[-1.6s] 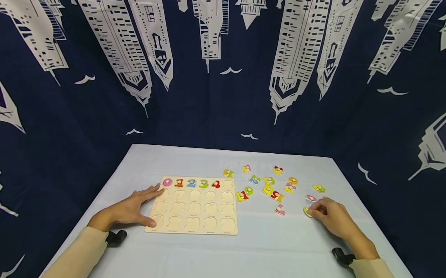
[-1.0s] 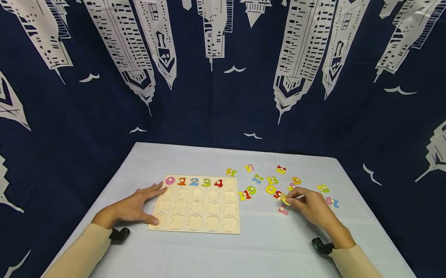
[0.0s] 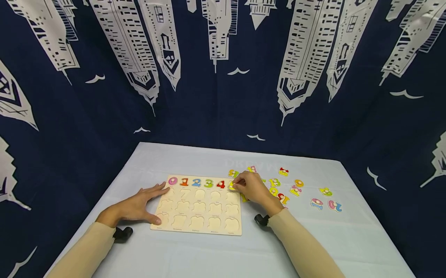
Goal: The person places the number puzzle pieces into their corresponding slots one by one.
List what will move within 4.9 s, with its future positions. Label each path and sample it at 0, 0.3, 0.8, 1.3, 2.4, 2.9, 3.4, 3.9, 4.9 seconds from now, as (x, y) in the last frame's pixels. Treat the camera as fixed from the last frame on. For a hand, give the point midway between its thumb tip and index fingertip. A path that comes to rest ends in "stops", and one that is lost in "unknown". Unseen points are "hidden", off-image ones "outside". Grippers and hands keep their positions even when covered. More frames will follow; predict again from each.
orange number 6 puzzle piece: (299, 183) (299, 183) (299, 183) (299, 183) (299, 183) (299, 183) (299, 183) (300, 182) (282, 177)
right hand: (238, 186) (237, 186) (238, 185) (237, 185) (238, 185) (267, 178) (302, 179) (304, 184) (282, 178)

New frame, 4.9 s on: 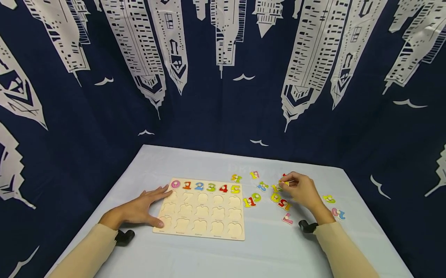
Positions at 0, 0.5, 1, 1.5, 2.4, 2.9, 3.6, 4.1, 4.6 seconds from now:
orange number 6 puzzle piece: (286, 183) (241, 185) (202, 195) (177, 198) (170, 197) stops
right hand: (285, 184) (244, 187) (206, 196) (181, 198) (175, 196) (176, 197) (176, 196) (176, 197) (194, 195)

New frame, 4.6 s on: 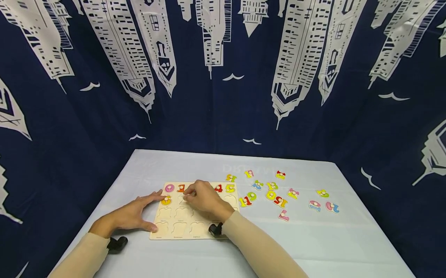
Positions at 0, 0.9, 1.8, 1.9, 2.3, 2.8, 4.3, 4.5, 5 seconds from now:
pink number 7 puzzle piece: (284, 215) (284, 215) (278, 217) (277, 218) (274, 218) (242, 208) (182, 200) stops
right hand: (189, 197) (279, 199) (283, 217) (282, 217) (279, 217) (249, 208) (189, 199) stops

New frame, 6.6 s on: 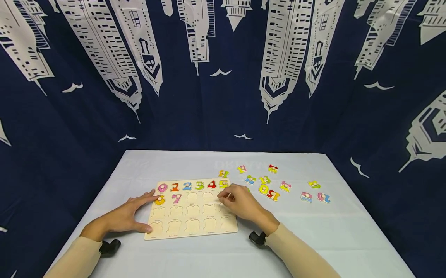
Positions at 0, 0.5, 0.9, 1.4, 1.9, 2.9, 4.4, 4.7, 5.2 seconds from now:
yellow number 8 puzzle piece: (263, 189) (263, 189) (263, 189) (262, 190) (254, 186) (191, 198) stops
right hand: (225, 199) (264, 187) (272, 193) (268, 191) (260, 187) (197, 197) (251, 192) (250, 191) (246, 183)

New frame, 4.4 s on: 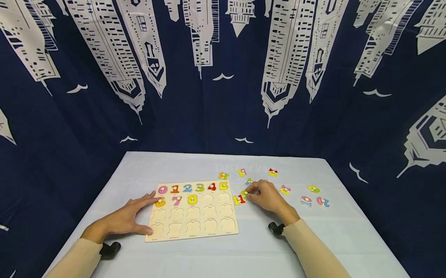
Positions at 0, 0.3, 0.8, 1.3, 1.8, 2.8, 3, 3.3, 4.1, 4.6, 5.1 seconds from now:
green number 9 puzzle piece: (245, 193) (245, 193) (242, 187) (214, 196) (206, 198) stops
blue and pink number 10 puzzle piece: (306, 201) (306, 201) (306, 201) (306, 201) (306, 201) (306, 201) (306, 201) (305, 201) (304, 201) (288, 199) (248, 197)
right hand: (251, 195) (250, 194) (247, 186) (221, 195) (213, 199) (222, 199) (240, 196) (280, 194) (309, 201) (294, 200) (253, 196)

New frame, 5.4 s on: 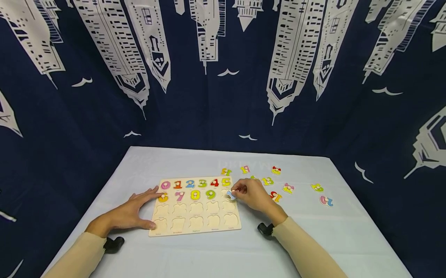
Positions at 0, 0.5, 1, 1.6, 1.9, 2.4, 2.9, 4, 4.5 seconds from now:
yellow and red number 11 puzzle piece: hidden hidden hidden (241, 194) (243, 194) (217, 195) (172, 212) (161, 211) (162, 211)
right hand: (238, 193) (231, 194) (237, 187) (245, 194) (246, 193) (221, 195) (177, 211) (169, 210) (206, 193)

